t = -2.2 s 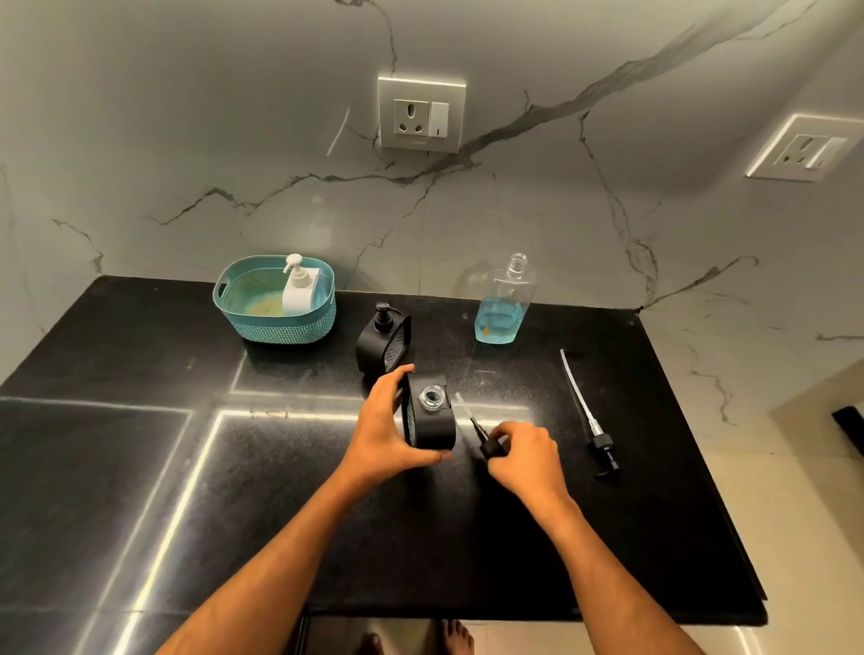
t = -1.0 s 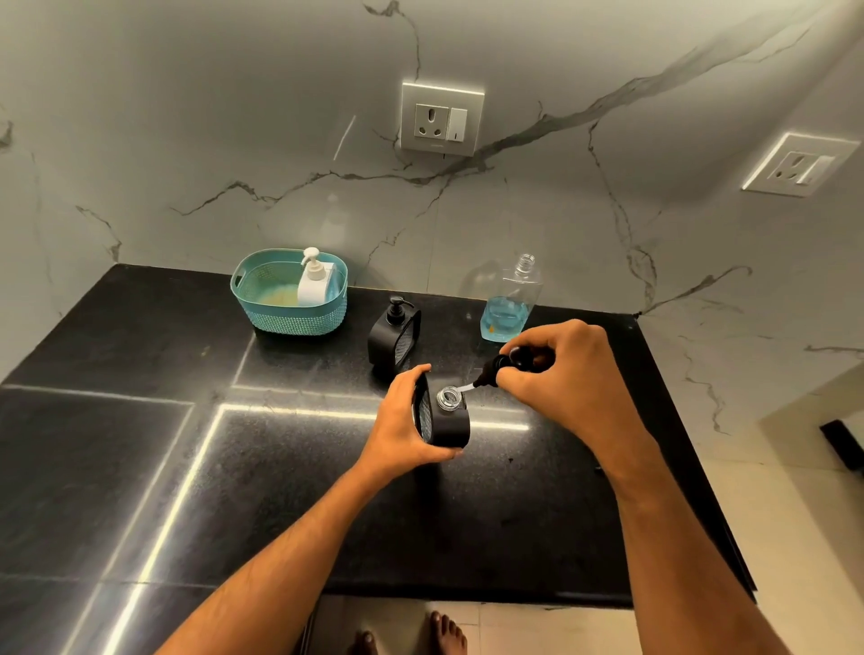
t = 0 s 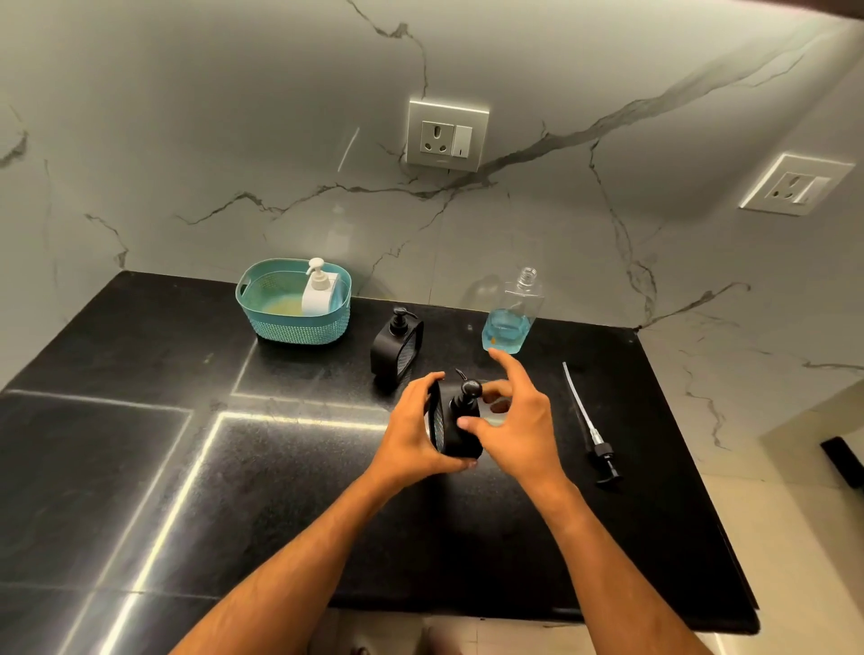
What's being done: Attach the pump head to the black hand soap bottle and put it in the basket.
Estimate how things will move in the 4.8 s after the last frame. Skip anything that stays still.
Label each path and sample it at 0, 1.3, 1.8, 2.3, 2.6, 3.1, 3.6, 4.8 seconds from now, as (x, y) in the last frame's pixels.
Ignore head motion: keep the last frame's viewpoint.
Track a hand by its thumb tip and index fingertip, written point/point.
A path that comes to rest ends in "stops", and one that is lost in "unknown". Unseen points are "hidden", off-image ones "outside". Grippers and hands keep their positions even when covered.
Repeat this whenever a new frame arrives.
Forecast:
black soap bottle: (455, 424) (444, 413) (407, 386) (303, 323) (253, 271) (259, 256) (289, 275) (286, 287)
black pump head with short tube: (468, 394) (460, 380) (417, 360) (312, 290) (260, 234) (264, 221) (297, 253) (292, 263)
left hand: (476, 463)/(445, 377) (465, 447)/(437, 360) (430, 426)/(397, 341) (322, 368)/(296, 284) (273, 309)/(251, 228) (270, 287)/(264, 220) (295, 310)/(290, 253) (290, 302)/(268, 249)
right hand: (453, 423)/(489, 351) (438, 403)/(447, 376) (393, 414)/(413, 343) (306, 358)/(313, 283) (261, 303)/(267, 235) (263, 279)/(271, 222) (290, 294)/(301, 255) (292, 283)/(306, 236)

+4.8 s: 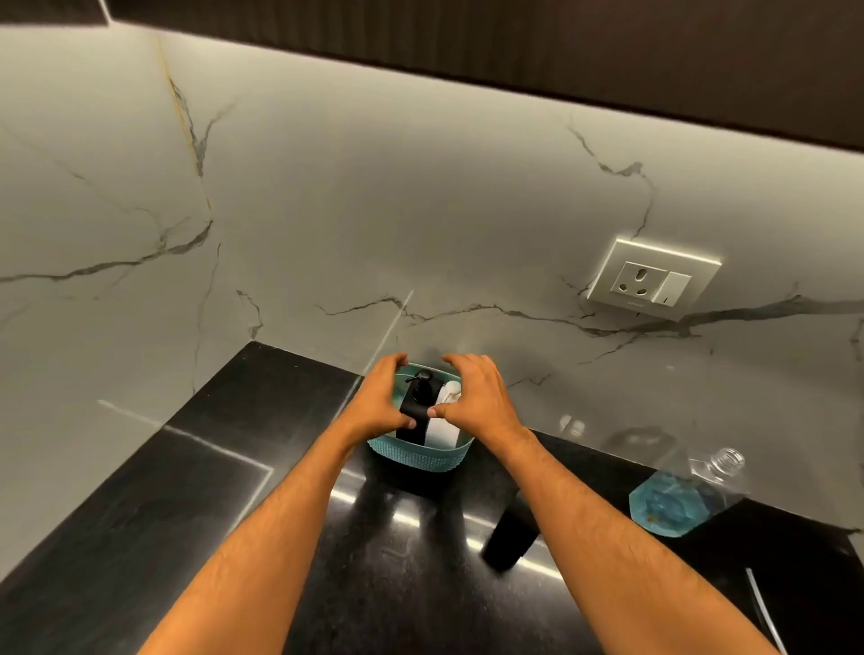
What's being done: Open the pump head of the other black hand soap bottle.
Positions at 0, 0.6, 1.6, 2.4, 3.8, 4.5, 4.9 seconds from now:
black soap bottle: (514, 529) (514, 529) (538, 510) (542, 550) (554, 541) (553, 530) (546, 533)
black pump head with short tube: (550, 489) (550, 489) (552, 489) (595, 548) (606, 542) (655, 527) (683, 560)
left hand: (415, 427)/(401, 359) (523, 518)/(486, 438) (553, 539)/(529, 492) (568, 589)/(559, 532) (566, 578)/(570, 519) (575, 572)/(553, 517) (580, 572)/(543, 520)
right hand: (425, 411)/(447, 356) (553, 465)/(574, 417) (574, 528)/(571, 478) (558, 564)/(561, 509) (588, 542)/(580, 525) (622, 521)/(619, 502) (641, 552)/(654, 542)

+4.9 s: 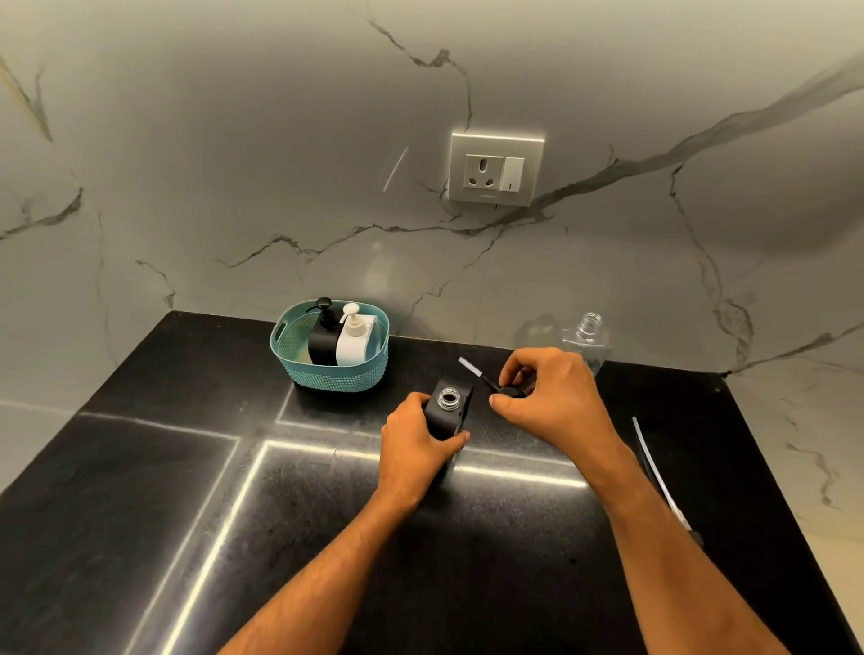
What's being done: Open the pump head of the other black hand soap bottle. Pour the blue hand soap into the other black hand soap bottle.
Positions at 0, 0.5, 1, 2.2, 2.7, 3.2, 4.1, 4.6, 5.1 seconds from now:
black soap bottle: (445, 415) (457, 430) (458, 429) (458, 428) (468, 418) (470, 410) (485, 398) (475, 389) (478, 386)
black pump head with short tube: (510, 389) (554, 458) (549, 469) (559, 495) stops
clear bottle of blue soap: (585, 347) (585, 347) (585, 347) (585, 347) (580, 356) (581, 365) (589, 352) (572, 364) (569, 364)
left hand: (469, 436)/(437, 402) (497, 448)/(443, 426) (504, 462)/(443, 399) (488, 467)/(448, 381) (501, 455)/(458, 372) (503, 450)/(459, 366) (525, 442)/(472, 350) (513, 427)/(463, 342) (512, 430)/(463, 340)
right hand: (493, 397)/(501, 386) (549, 468)/(558, 462) (548, 491)/(558, 469) (560, 428)/(585, 412) (559, 382)/(593, 339) (550, 378)/(582, 352) (547, 374)/(592, 327) (552, 371)/(566, 326) (555, 377)/(554, 328)

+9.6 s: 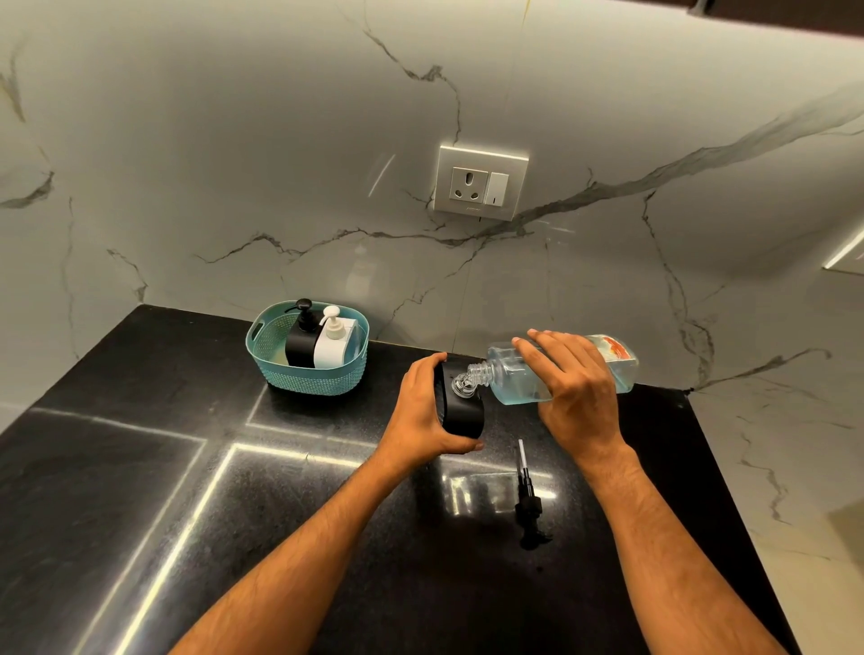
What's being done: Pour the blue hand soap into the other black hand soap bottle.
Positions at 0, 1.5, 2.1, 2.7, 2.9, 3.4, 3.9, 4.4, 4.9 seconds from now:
black soap bottle: (460, 402) (464, 403) (464, 403) (464, 402) (465, 400) (456, 417) (446, 434) (445, 446) (447, 449)
clear bottle of blue soap: (553, 369) (558, 368) (559, 369) (552, 377) (541, 378) (551, 367) (532, 379) stops
left hand: (485, 446)/(446, 356) (488, 447)/(449, 356) (488, 446)/(449, 356) (489, 445)/(450, 355) (492, 443)/(453, 353) (482, 460)/(449, 371) (469, 477)/(442, 389) (470, 488)/(442, 403) (471, 492)/(443, 405)
right hand: (538, 381)/(528, 338) (542, 377)/(532, 337) (541, 379)/(533, 337) (553, 389)/(532, 342) (534, 392)/(530, 345) (533, 379)/(565, 333) (522, 390)/(543, 349) (519, 395)/(537, 352) (517, 396)/(538, 352)

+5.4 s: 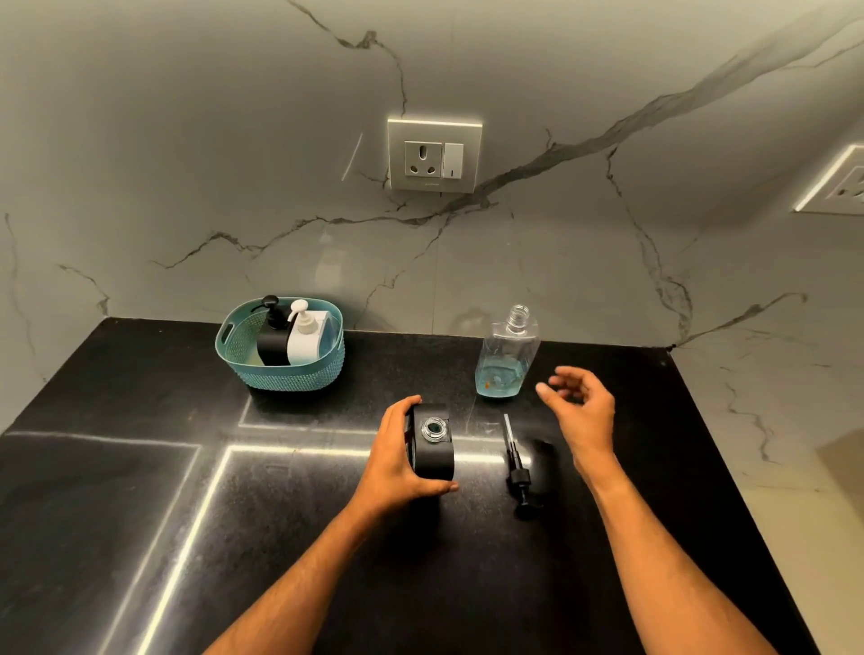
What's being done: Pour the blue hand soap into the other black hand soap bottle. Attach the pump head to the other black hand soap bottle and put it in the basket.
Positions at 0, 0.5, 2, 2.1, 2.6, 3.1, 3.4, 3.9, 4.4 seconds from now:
black soap bottle: (431, 446) (434, 479) (422, 494) stops
black pump head with short tube: (520, 478) (519, 473) (423, 468) (425, 464) (428, 461) stops
left hand: (460, 489)/(423, 400) (466, 528)/(425, 432) (453, 536)/(419, 440) stops
right hand: (538, 390)/(555, 372) (503, 484)/(521, 473) (429, 477)/(421, 465) (427, 477)/(420, 469) (410, 481)/(434, 463) (415, 499)/(426, 455) (418, 490)/(418, 444) (421, 488)/(431, 469) (410, 484)/(416, 457)

